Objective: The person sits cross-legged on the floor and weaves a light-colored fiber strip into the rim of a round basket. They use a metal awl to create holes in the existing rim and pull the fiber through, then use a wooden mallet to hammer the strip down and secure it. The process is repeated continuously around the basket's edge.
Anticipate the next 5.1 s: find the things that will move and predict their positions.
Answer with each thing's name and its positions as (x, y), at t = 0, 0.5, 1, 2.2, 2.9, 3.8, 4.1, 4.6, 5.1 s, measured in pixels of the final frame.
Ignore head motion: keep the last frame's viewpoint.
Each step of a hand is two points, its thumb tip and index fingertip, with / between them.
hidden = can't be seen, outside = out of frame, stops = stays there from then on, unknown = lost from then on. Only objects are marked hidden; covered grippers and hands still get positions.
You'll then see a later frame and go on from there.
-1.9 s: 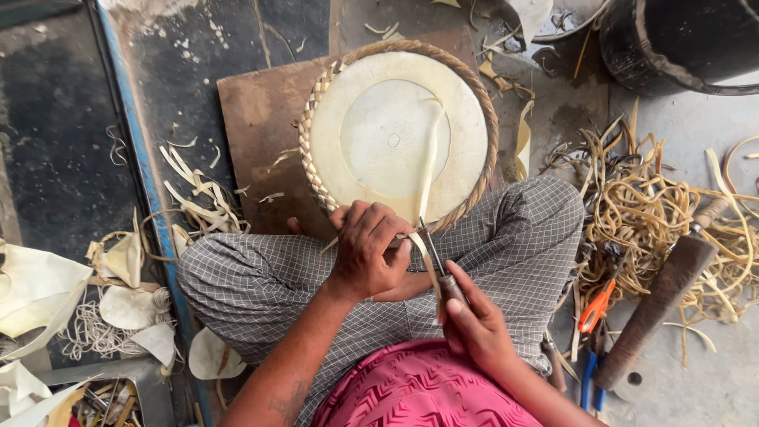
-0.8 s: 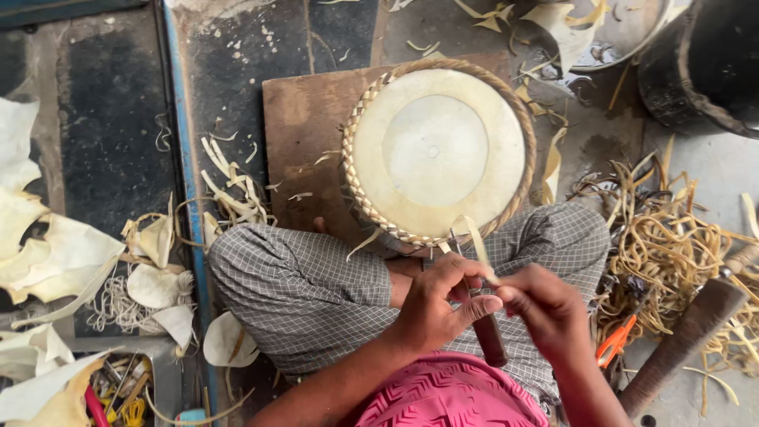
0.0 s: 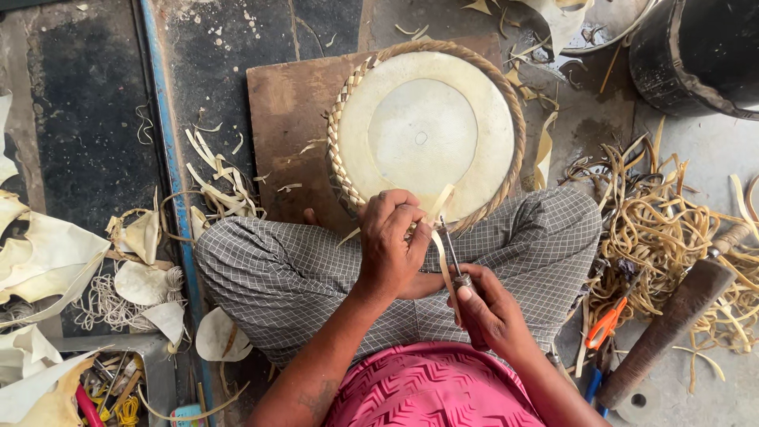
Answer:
drum with cream skin and braided rim: (425, 142) (422, 141) (430, 144) (426, 141) (424, 138) (423, 101) (419, 97) (414, 92) (412, 92)
metal awl with wooden handle: (463, 288) (462, 288) (496, 280) (424, 277) (424, 277) (451, 257) (486, 184) (481, 174) (465, 166)
pale hide strip: (441, 202) (440, 201) (458, 203) (458, 251) (446, 250) (428, 62) (430, 25) (435, 30) (499, 33)
pale hide strip: (445, 267) (445, 267) (445, 267) (445, 267) (445, 267) (405, 94) (387, 18) (389, 13) outside
left hand: (429, 224)/(421, 218) (426, 220)/(421, 216) (446, 228)/(436, 225) (412, 231)/(427, 218) (422, 238)/(429, 228) (419, 106)/(400, 118) (431, 83)/(400, 98) (423, 84)/(400, 92) (446, 109)/(407, 88)
right hand: (463, 290)/(453, 270) (464, 288)/(452, 270) (508, 306)/(501, 288) (484, 273)/(490, 273) (459, 264)/(453, 275) (459, 281)/(449, 251) (489, 210)/(497, 169) (481, 198)/(489, 162) (461, 184)/(476, 158)

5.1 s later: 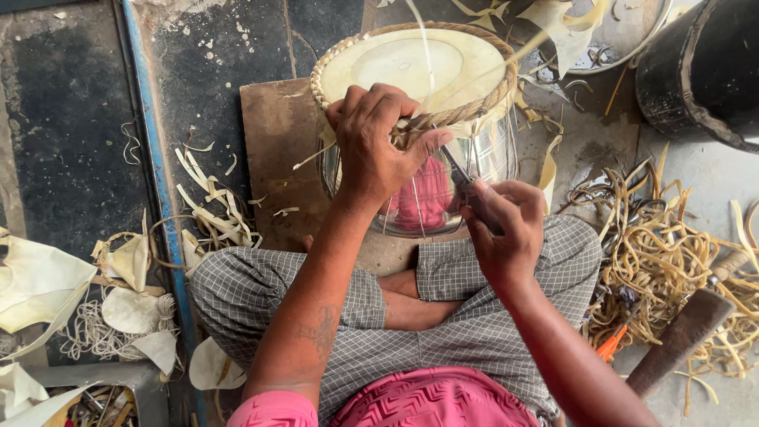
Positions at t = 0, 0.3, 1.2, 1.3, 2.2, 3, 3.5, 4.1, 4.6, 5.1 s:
drum with cream skin and braided rim: (417, 121) (418, 123) (440, 177) (438, 181) (430, 188) (425, 186) (426, 183) (433, 161) (438, 137) (442, 181)
metal awl with wooden handle: (472, 193) (459, 182) (454, 294) (454, 294) (454, 294) (454, 294) (454, 294) (463, 262) (494, 297) (448, 296)
pale hide strip: (504, 65) (480, 53) (472, 299) (470, 303) (428, 257) (422, 254) (421, 253) (441, 187) (522, 105) (519, 268)
left hand: (453, 138)/(412, 117) (453, 144)/(413, 134) (458, 279)/(454, 265) (449, 265)/(447, 261) (447, 278)/(439, 268) (443, 274)/(433, 265) (446, 273)/(436, 264) (459, 222)/(446, 188) (467, 165)/(466, 158) (445, 279)/(456, 272)
right hand: (467, 210)/(482, 185) (459, 203)/(474, 173) (498, 343)/(484, 331) (498, 345)/(489, 336) (474, 290)/(493, 267) (468, 298)/(469, 283) (462, 297)/(464, 279) (449, 268)/(469, 249) (479, 302)/(488, 290) (429, 328)/(427, 316)

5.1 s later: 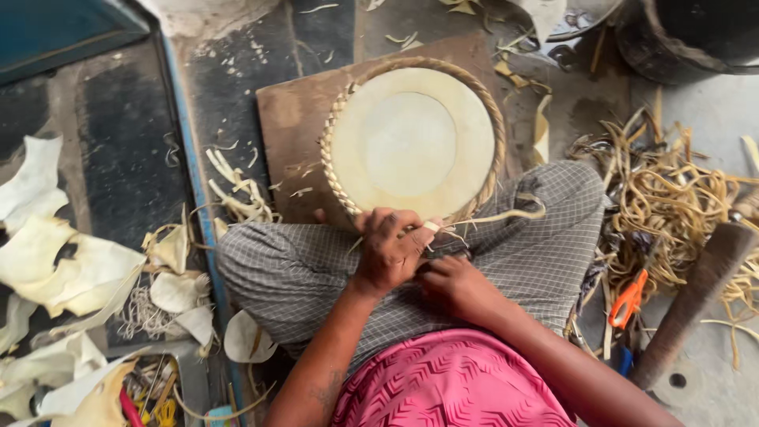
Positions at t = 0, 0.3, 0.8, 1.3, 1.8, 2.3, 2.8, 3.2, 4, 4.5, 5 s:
drum with cream skin and braided rim: (412, 148) (399, 148) (399, 145) (401, 141) (407, 133) (397, 88) (382, 78) (378, 79) (385, 80) (390, 96) (400, 128)
metal awl with wooden handle: (441, 262) (432, 262) (432, 262) (432, 262) (434, 257) (469, 216) (457, 159) (451, 156) (427, 146) (433, 175) (433, 241)
pale hide strip: (492, 217) (424, 229) (471, 236) (490, 259) (456, 263) (445, 140) (419, 45) (422, 2) outside (459, 77) (442, 235)
left hand: (427, 238)/(436, 230) (433, 245)/(425, 233) (420, 237)/(429, 231) (425, 231)/(428, 223) (426, 233)/(417, 212) (410, 108)/(403, 107) (419, 110)/(389, 72) (417, 108)/(385, 81) (421, 112)/(393, 99) (430, 134)/(413, 127) (435, 236)/(421, 219)
right hand: (428, 294)/(424, 283) (449, 244)/(452, 227) (442, 245)/(445, 243) (474, 241)/(470, 245) (444, 270)/(438, 259) (484, 227)/(467, 214) (458, 184)/(462, 143) (452, 182)/(457, 143) (435, 167)/(437, 136) (427, 210)/(442, 162) (443, 235)/(438, 242)

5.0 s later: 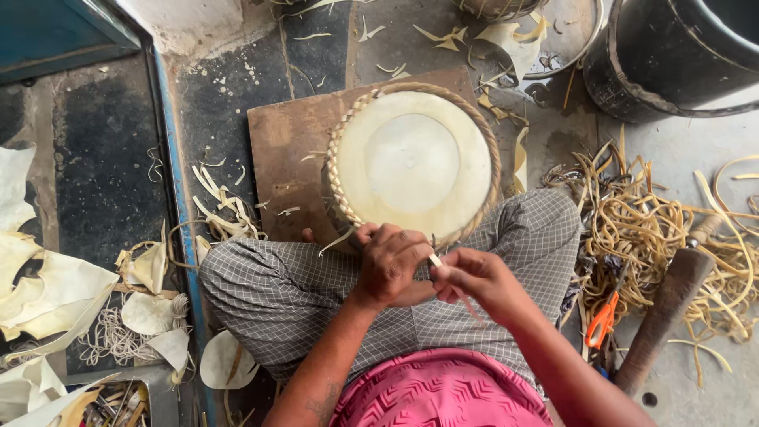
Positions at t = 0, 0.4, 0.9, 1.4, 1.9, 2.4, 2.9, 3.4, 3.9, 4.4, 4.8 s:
drum with cream skin and braided rim: (412, 168) (410, 173) (400, 183) (399, 182) (399, 182) (398, 167) (392, 125) (394, 159) (413, 179) stops
metal awl with wooden handle: (435, 263) (435, 263) (435, 263) (435, 263) (435, 263) (422, 291) (422, 158) (436, 296) (450, 286) stops
pale hide strip: (444, 270) (454, 277) (425, 263) (422, 249) (417, 252) (414, 195) (403, 91) (423, 228) (443, 272) stops
left hand: (440, 272)/(427, 255) (424, 241)/(419, 241) (431, 269)/(424, 257) (424, 262)/(413, 249) (426, 253)/(418, 251) (427, 212)/(421, 207) (409, 133)/(400, 103) (410, 206)/(408, 207) (440, 269)/(437, 259) (432, 260)/(446, 251) (440, 267)/(443, 244)
right hand: (444, 271)/(440, 277) (481, 309)/(473, 300) (439, 266)/(429, 228) (454, 249)/(463, 213) (441, 252)/(442, 243) (429, 270)/(449, 255) (427, 188)/(433, 153) (449, 304)/(438, 290) (477, 275)/(479, 263) (463, 279)/(467, 278) (458, 288)/(461, 287)

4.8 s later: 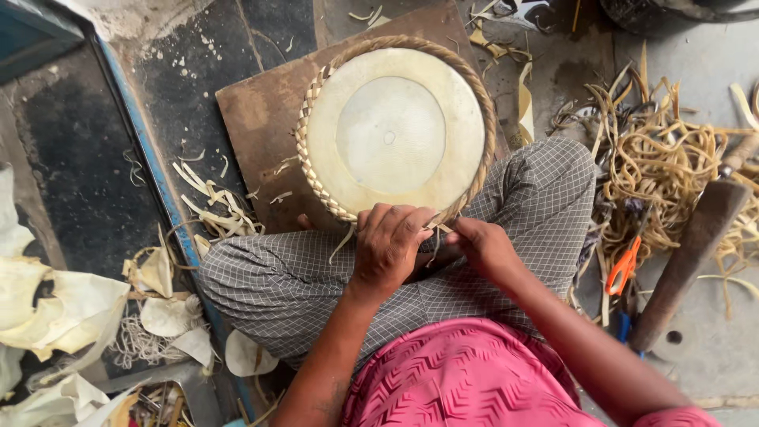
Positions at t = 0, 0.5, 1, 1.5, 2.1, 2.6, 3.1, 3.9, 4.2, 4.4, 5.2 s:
drum with cream skin and braided rim: (396, 135) (398, 143) (379, 127) (375, 111) (379, 123) (387, 142) (394, 143) stops
metal awl with wooden handle: (436, 261) (468, 281) (426, 123) (303, 52) (366, 131) (412, 171) (405, 164) stops
pale hide strip: (434, 243) (409, 256) hidden hidden hidden hidden (430, 279) (413, 258) (407, 259) stops
left hand: (431, 233)/(431, 212) (409, 246)/(409, 217) (415, 243)/(399, 223) (414, 232)/(397, 223) (414, 239)/(393, 224) (415, 241)/(390, 224) (425, 251)/(424, 247) (417, 264)/(421, 254) (419, 266)/(419, 254) (401, 253)/(404, 245) (413, 247)/(413, 240)
right hand: (456, 242)/(459, 240) (491, 284)/(473, 258) (513, 101)/(520, 68) (422, 109)/(416, 86) (358, 126)/(362, 111) (410, 113)/(412, 107) (420, 163)/(435, 121) (435, 276)/(432, 267) (428, 270)/(415, 254) (437, 246)/(437, 235) (422, 250)/(423, 236)

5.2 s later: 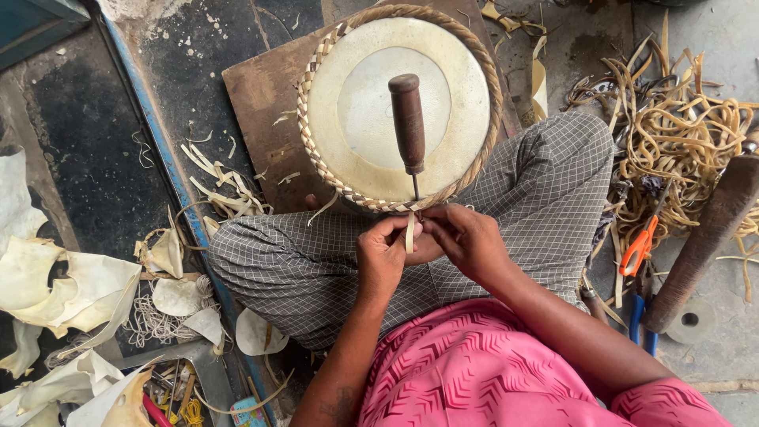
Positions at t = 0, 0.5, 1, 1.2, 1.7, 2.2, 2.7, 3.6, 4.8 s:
drum with cream skin and braided rim: (400, 111) (400, 111) (400, 111) (400, 111) (389, 100) (389, 101) (396, 98) (413, 107) (383, 100)
metal awl with wooden handle: (408, 129) (408, 129) (410, 139) (418, 135) (385, 103) (432, 287) (435, 232) (435, 232) (416, 255)
pale hide strip: (410, 232) (414, 231) (419, 234) (417, 232) (428, 207) (441, 179) (440, 173) (469, 199) (421, 160)
left hand: (418, 226)/(418, 220) (420, 225)/(417, 217) (417, 223)/(417, 217) (409, 223)/(401, 220) (422, 209)/(432, 191) (437, 224)/(429, 197) (449, 225)/(426, 192) (449, 217)/(423, 201) (410, 211)/(400, 201)
right hand: (427, 228)/(428, 214) (434, 222)/(440, 215) (398, 108)/(402, 72) (410, 104)/(412, 75) (380, 87)/(374, 58) (449, 302)/(430, 289) (446, 225)/(447, 205) (441, 166)/(445, 171) (435, 284)/(430, 257)

